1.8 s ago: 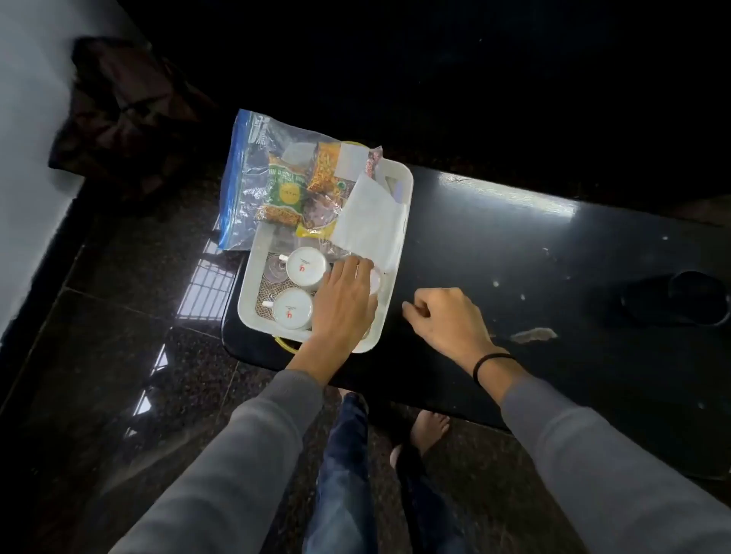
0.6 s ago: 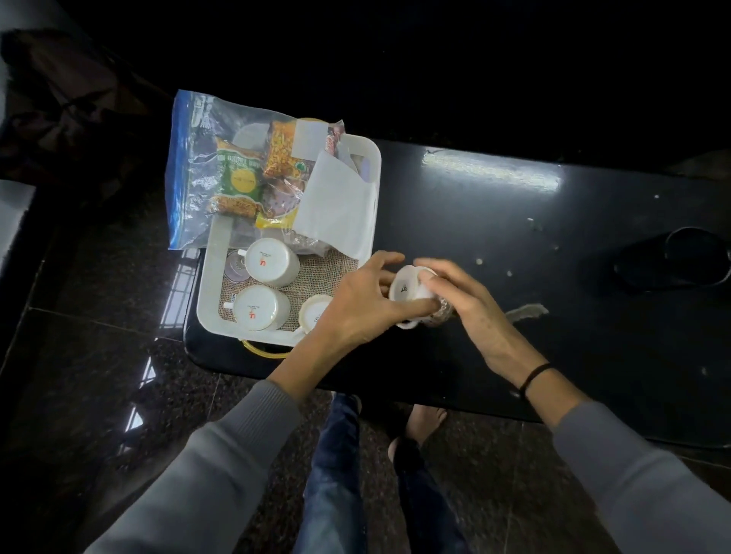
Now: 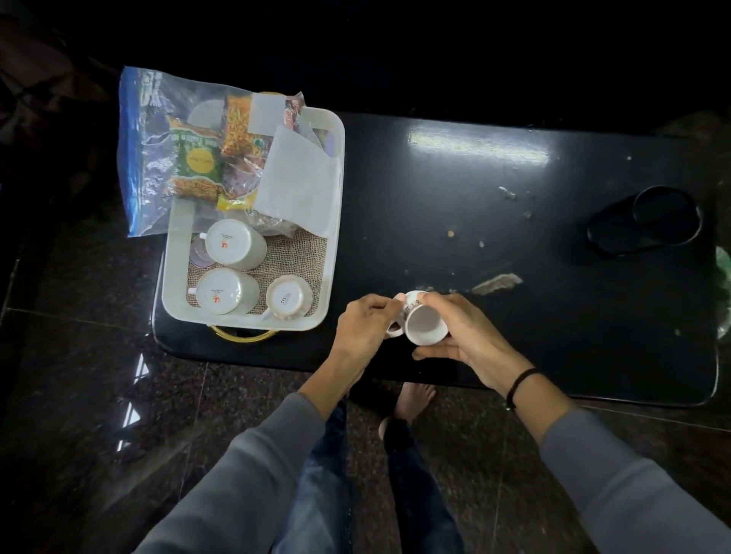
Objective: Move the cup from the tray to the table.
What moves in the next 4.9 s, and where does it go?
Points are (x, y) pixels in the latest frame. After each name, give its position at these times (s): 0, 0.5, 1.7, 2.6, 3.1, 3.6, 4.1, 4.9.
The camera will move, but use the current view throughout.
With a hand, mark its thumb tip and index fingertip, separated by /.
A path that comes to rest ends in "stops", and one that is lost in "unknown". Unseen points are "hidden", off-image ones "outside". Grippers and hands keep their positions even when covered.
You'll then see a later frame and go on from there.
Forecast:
small patterned white teacup: (289, 297) (289, 297) (296, 294) (514, 311) (512, 336) (499, 330) stops
plain white mug: (235, 243) (235, 243) (235, 243) (235, 243) (235, 243) (235, 243) (235, 243) (243, 229)
left hand: (403, 297)/(403, 310) (397, 304)/(399, 309) (303, 302)/(302, 265) (465, 320)/(464, 284) (462, 335)/(467, 306) (436, 311)/(441, 283) (282, 275)/(284, 247) (256, 237)/(227, 198)
right hand: (418, 297)/(420, 307) (412, 293)/(432, 316) (315, 283)/(321, 291) (486, 320)/(516, 291) (488, 360)/(518, 320) (453, 322)/(484, 284) (299, 271)/(311, 238) (266, 237)/(284, 212)

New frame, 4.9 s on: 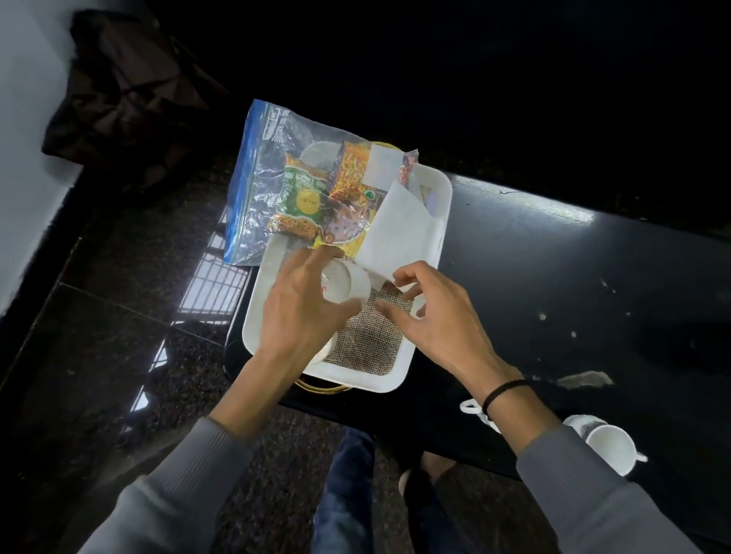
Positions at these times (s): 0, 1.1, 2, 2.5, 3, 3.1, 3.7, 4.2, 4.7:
plain white mug: (344, 282) (521, 345) (501, 335) (509, 335) stops
plain white mug: (326, 346) (326, 346) (326, 346) (319, 339) (363, 320) (394, 316) (630, 367) (613, 369) (613, 371)
left hand: (362, 298)/(340, 252) (513, 336)/(506, 330) (461, 307)/(458, 305) (345, 359)/(322, 305) (381, 311)/(357, 312) (402, 299)/(390, 303) (595, 347)/(589, 340) (577, 371)/(579, 375) (568, 367)/(573, 373)
right hand: (375, 302)/(393, 276) (530, 315)/(527, 336) (506, 292)/(529, 300) (362, 303)/(371, 311) (383, 295)/(386, 304) (418, 285)/(411, 302) (649, 369)/(649, 342) (590, 388)/(627, 346) (585, 386)/(631, 344)

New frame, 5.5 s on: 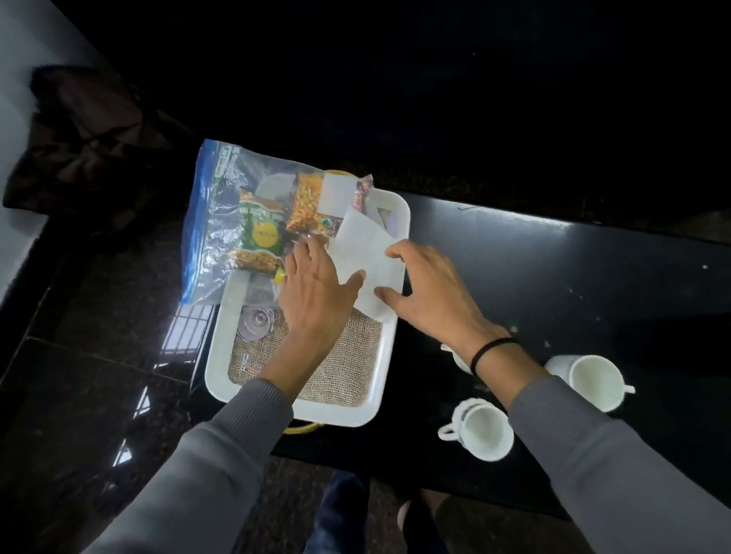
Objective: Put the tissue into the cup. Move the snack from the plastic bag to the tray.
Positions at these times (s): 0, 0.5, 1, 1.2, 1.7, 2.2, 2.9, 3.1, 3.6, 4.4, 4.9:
white paper tissue: (365, 258) (367, 256) (398, 270) (423, 265) (562, 318) (701, 380) outside outside outside outside outside
left hand: (362, 270)/(320, 243) (361, 263)/(341, 258) (382, 285)/(381, 274) (415, 274)/(411, 267) (567, 312)/(543, 286) outside/(682, 347) outside (730, 364)/outside (711, 359)/(717, 362) (712, 346)/(720, 348) (529, 316)/(537, 310)
right hand: (377, 289)/(389, 252) (363, 276)/(377, 246) (387, 284)/(403, 214) (407, 288)/(412, 256) (615, 320)/(580, 318) outside outside outside outside outside (545, 308)/(550, 304)

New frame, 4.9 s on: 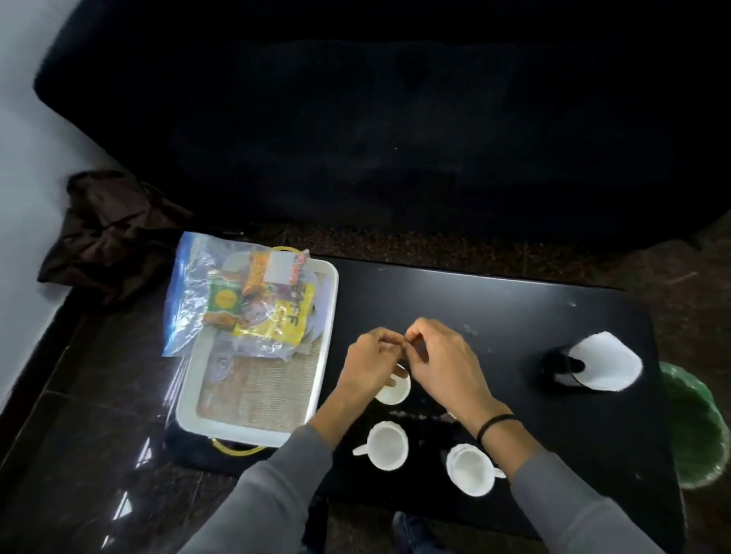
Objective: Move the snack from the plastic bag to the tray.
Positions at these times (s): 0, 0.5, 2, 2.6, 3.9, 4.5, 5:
clear zip bag with blue seal: (239, 297) (238, 292) (240, 296) (255, 304) (250, 324) (239, 344) (216, 352)
green snack packet: (224, 299) (224, 299) hidden hidden (236, 347) (218, 370) (219, 353)
maroon and orange snack packet: (270, 274) (270, 274) (243, 266) hidden (250, 323) (214, 337) (192, 344)
yellow soya chunks packet: (275, 314) (275, 314) hidden hidden hidden (266, 325) (213, 308)
left hand: (397, 351)/(405, 346) (260, 331)/(257, 316) (173, 308)/(191, 307) (213, 308)/(222, 315) (192, 371)/(183, 360) (141, 326)/(138, 345) (121, 316)/(119, 342)
right hand: (404, 344)/(408, 341) (285, 332)/(288, 332) (164, 290)/(194, 284) (212, 319)/(220, 324) (267, 320)/(271, 307) (182, 269)/(184, 270) (121, 277)/(149, 338)

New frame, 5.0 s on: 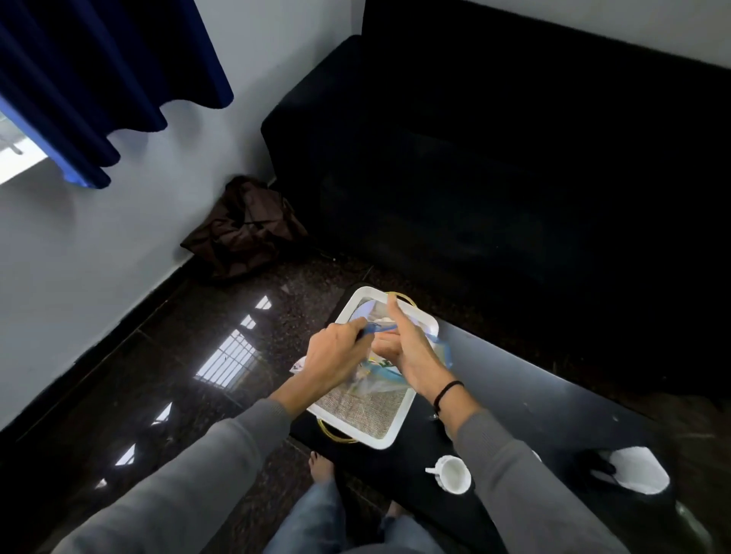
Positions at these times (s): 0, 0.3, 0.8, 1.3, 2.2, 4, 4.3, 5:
clear zip bag with blue seal: (377, 360) (390, 336) (380, 331) (364, 346) (356, 392) (387, 386) (389, 381) (378, 398)
green snack packet: (393, 361) (391, 352) (386, 336) (375, 337) (427, 328) (390, 314) stops
maroon and orange snack packet: (374, 347) (353, 337) (337, 317) (333, 351) (328, 381) (363, 381) (373, 375) (418, 350)
yellow soya chunks packet: (384, 330) (362, 313) (347, 304) (328, 322) (332, 357) (356, 354) (354, 356) (346, 375)
left hand: (370, 324)/(363, 338) (333, 307)/(339, 340) (348, 326)/(345, 330) (320, 346)/(314, 345) (314, 370)/(317, 370) (344, 357)/(352, 366) (353, 362)/(353, 368) (338, 373)/(339, 378)
right hand: (381, 302)/(387, 343) (373, 315)/(361, 323) (431, 295)/(408, 302) (384, 343)/(390, 341) (424, 328)/(430, 323) (372, 400)/(375, 393) (382, 394)/(388, 386) (456, 353)/(454, 362)

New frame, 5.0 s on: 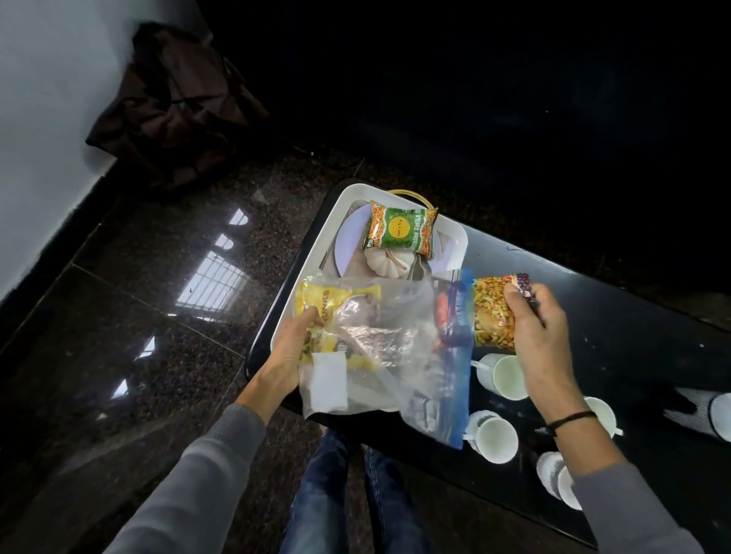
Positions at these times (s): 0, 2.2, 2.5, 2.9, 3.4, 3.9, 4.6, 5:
clear zip bag with blue seal: (385, 348) (404, 364) (395, 327) (378, 319) (334, 255) (318, 229) (349, 249) (378, 248)
maroon and orange snack packet: (485, 311) (400, 267) stops
yellow soya chunks packet: (337, 320) hidden (375, 318) (449, 303) (489, 299) (432, 342) (371, 346) (371, 348)
left hand: (324, 319)/(326, 326) (321, 293)/(345, 300) (308, 299)/(330, 307) (316, 281)/(343, 295) (294, 283)/(302, 279) (286, 260)/(291, 263) (303, 269)/(308, 272) (327, 246)/(337, 250)

